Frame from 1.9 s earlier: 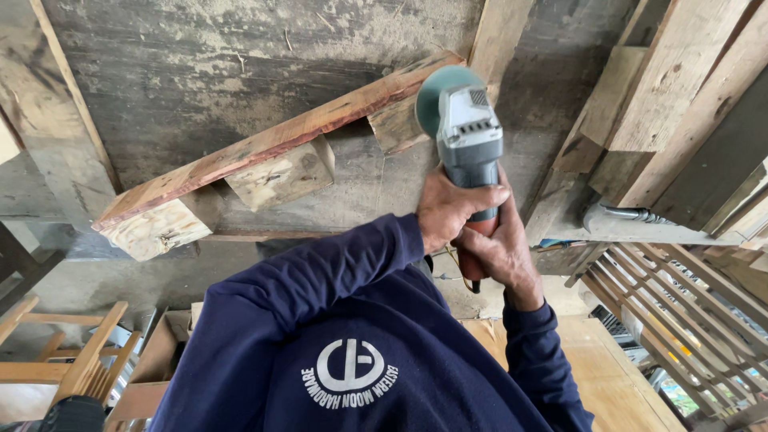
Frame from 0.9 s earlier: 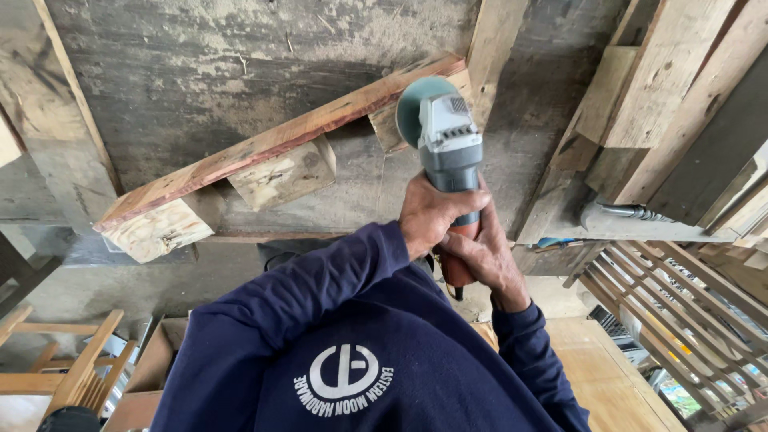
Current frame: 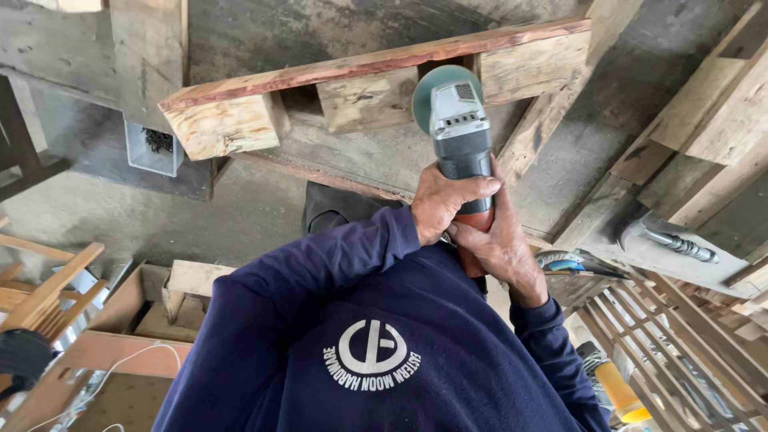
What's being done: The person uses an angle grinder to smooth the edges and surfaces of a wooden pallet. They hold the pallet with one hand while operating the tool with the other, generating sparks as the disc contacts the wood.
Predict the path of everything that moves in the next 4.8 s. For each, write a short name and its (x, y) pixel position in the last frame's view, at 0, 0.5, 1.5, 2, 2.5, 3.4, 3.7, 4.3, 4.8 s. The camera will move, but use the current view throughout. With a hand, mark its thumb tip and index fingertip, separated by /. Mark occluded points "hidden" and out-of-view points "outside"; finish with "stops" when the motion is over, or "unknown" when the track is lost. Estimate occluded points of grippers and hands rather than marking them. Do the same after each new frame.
angle grinder: (462, 150) (427, 163) (416, 165) (418, 164) (420, 165) (432, 154) (424, 151) (429, 153) (420, 144)
left hand: (492, 186)/(488, 172) (450, 198)/(451, 182) (440, 199)/(439, 181) (440, 198)/(440, 180) (440, 201)/(441, 182) (450, 192)/(452, 179) (443, 190)/(448, 176) stops
right hand: (449, 227)/(490, 157) (415, 233)/(454, 165) (406, 231)/(443, 167) (406, 230)/(444, 166) (407, 231)/(446, 169) (408, 220)/(462, 163) (404, 220)/(453, 159) (407, 219)/(459, 162) (401, 222)/(446, 161)

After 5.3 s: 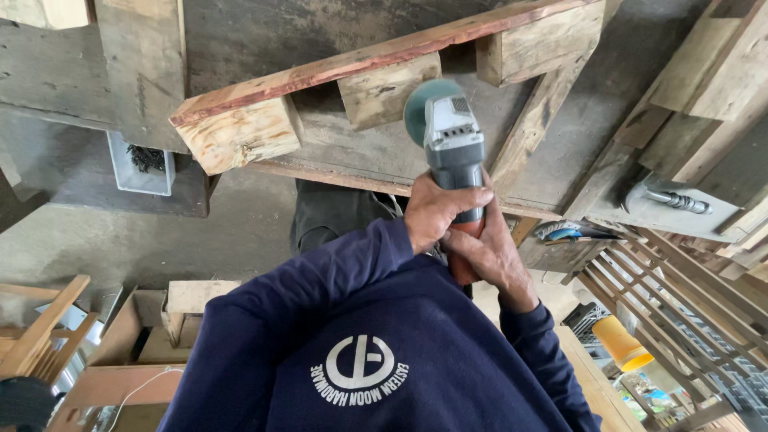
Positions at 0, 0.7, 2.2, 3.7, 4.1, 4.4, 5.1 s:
angle grinder: (455, 157) (449, 166) (414, 191) (412, 169) (415, 156) (397, 190) (380, 175)
left hand: (485, 187)/(481, 173) (478, 201)/(475, 184) (446, 226)/(442, 211) (436, 219)/(435, 206) (435, 211)/(435, 197) (424, 229)/(424, 214) (409, 213)/(410, 196)
right hand: (442, 229)/(474, 161) (439, 242)/(474, 169) (400, 259)/(429, 193) (394, 252)/(430, 185) (395, 240)/(428, 180) (385, 264)/(419, 195) (374, 255)/(413, 179)

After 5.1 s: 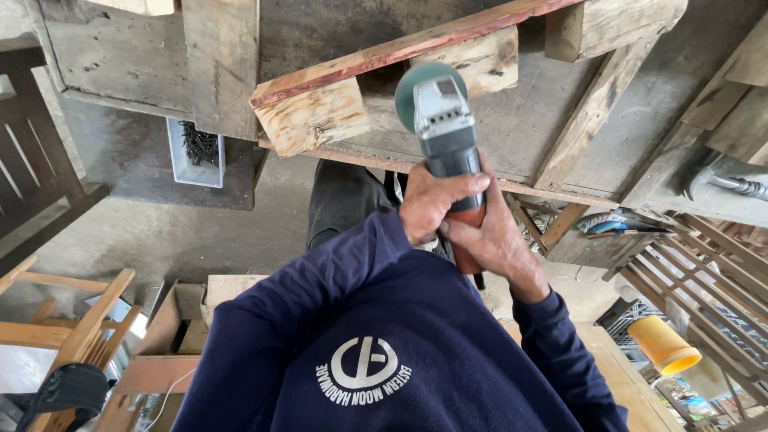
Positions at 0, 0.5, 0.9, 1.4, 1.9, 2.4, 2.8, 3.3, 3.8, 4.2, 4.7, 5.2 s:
angle grinder: (449, 144) (452, 142) (457, 160) (464, 139) (464, 158) (470, 159) (478, 159) (457, 168) (468, 160) (472, 157) (442, 178) (454, 166)
left hand: (481, 180)/(478, 165) (486, 181)/(483, 167) (491, 190)/(487, 176) (493, 188)/(489, 176) (495, 194)/(492, 182) (494, 208)/(491, 196) (500, 203)/(497, 186) (483, 209)/(480, 190) (490, 205)/(490, 189) (491, 208)/(489, 192) (468, 213)/(468, 195) (477, 206)/(477, 188)
right hand: (442, 225)/(478, 151) (445, 223)/(477, 162) (448, 232)/(478, 161) (453, 226)/(483, 163) (450, 235)/(485, 174) (450, 237)/(481, 183) (454, 227)/(497, 169) (443, 236)/(485, 170) (450, 235)/(493, 175) (451, 229)/(493, 170) (427, 248)/(468, 178) (435, 237)/(478, 174)

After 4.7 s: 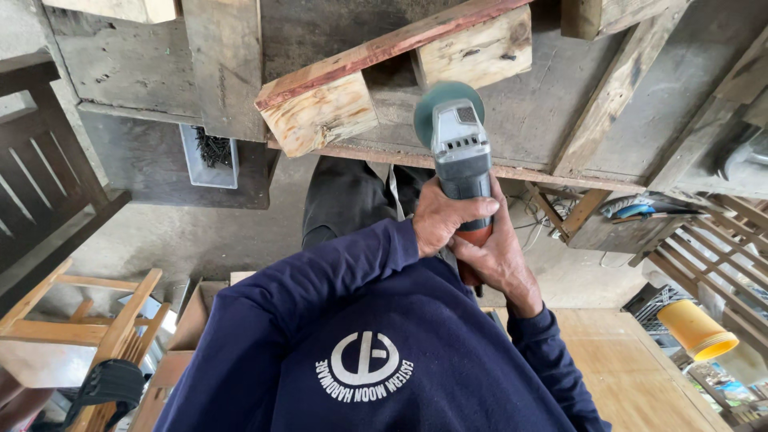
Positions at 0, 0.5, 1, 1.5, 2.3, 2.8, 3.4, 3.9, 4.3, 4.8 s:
angle grinder: (463, 168) (476, 156) (570, 144) (687, 129) outside (727, 153) (644, 95) (653, 89) (683, 69) (688, 58)
wooden pallet piece with three blocks: (466, 38) (466, 38) (466, 38) (466, 38) (460, 23) (478, 34) stops
left hand: (491, 202)/(490, 184) (501, 196)/(499, 177) (593, 186)/(587, 171) (718, 181)/(694, 147) (606, 23)/outside (623, 45)/outside (681, 122)/(664, 110) (696, 114)/(684, 100) (724, 95)/(711, 84) (735, 81)/(722, 68)
right hand: (449, 239)/(490, 167) (457, 228)/(500, 163) (549, 216)/(594, 151) (639, 183)/(664, 147) (731, 169)/(740, 144) (687, 189)/(701, 163) (626, 155)/(656, 92) (643, 148)/(677, 92) (661, 132)/(708, 76) (674, 118)/(713, 63)

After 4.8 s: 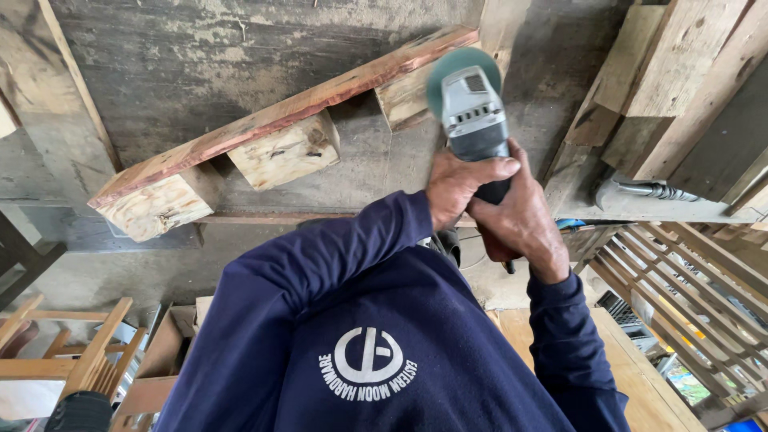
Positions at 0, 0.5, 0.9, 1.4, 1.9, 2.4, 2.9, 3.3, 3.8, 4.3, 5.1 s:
angle grinder: (476, 138) (447, 150) (456, 151) (484, 150) (454, 165) (509, 145) (503, 127) (500, 131) (497, 153) (476, 157) (449, 172)
left hand: (508, 167)/(507, 147) (480, 181)/(478, 163) (487, 181)/(483, 162) (512, 183)/(513, 165) (486, 191)/(484, 174) (536, 174)/(538, 162) (533, 160)/(532, 152) (532, 163)/(529, 153) (535, 171)/(533, 159) (508, 190)/(505, 176) (478, 201)/(477, 184)
right hand: (470, 197)/(511, 133) (447, 213)/(479, 149) (451, 211)/(492, 148) (473, 213)/(512, 153) (449, 221)/(488, 158) (492, 202)/(528, 149) (488, 196)/(518, 144) (487, 197)/(507, 149) (481, 206)/(506, 153) (461, 218)/(484, 166) (438, 232)/(471, 167)

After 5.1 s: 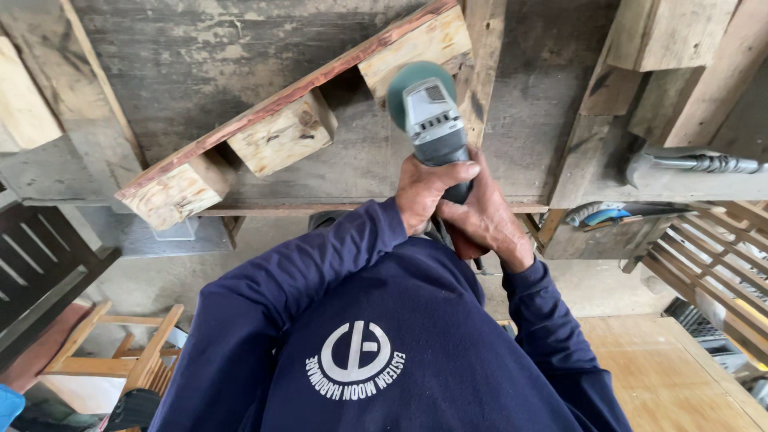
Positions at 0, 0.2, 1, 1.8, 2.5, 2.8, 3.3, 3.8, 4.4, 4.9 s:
angle grinder: (438, 144) (414, 153) (415, 158) (450, 130) (445, 132) (425, 143) (417, 157) (447, 136) (442, 140) (412, 160)
left hand: (467, 167)/(468, 154) (446, 174)/(447, 161) (443, 184)/(445, 169) (465, 173)/(452, 148) (458, 177)/(448, 151) (443, 187)/(434, 163) (446, 182)/(438, 159) (469, 170)/(463, 151) (473, 168)/(459, 142) (441, 192)/(434, 166)
right hand: (432, 204)/(463, 139) (414, 210)/(441, 148) (412, 218)/(448, 154) (420, 174)/(426, 163) (413, 180)/(416, 170) (403, 198)/(418, 157) (399, 200)/(415, 156) (425, 189)/(434, 158) (417, 181)/(421, 174) (398, 211)/(416, 167)

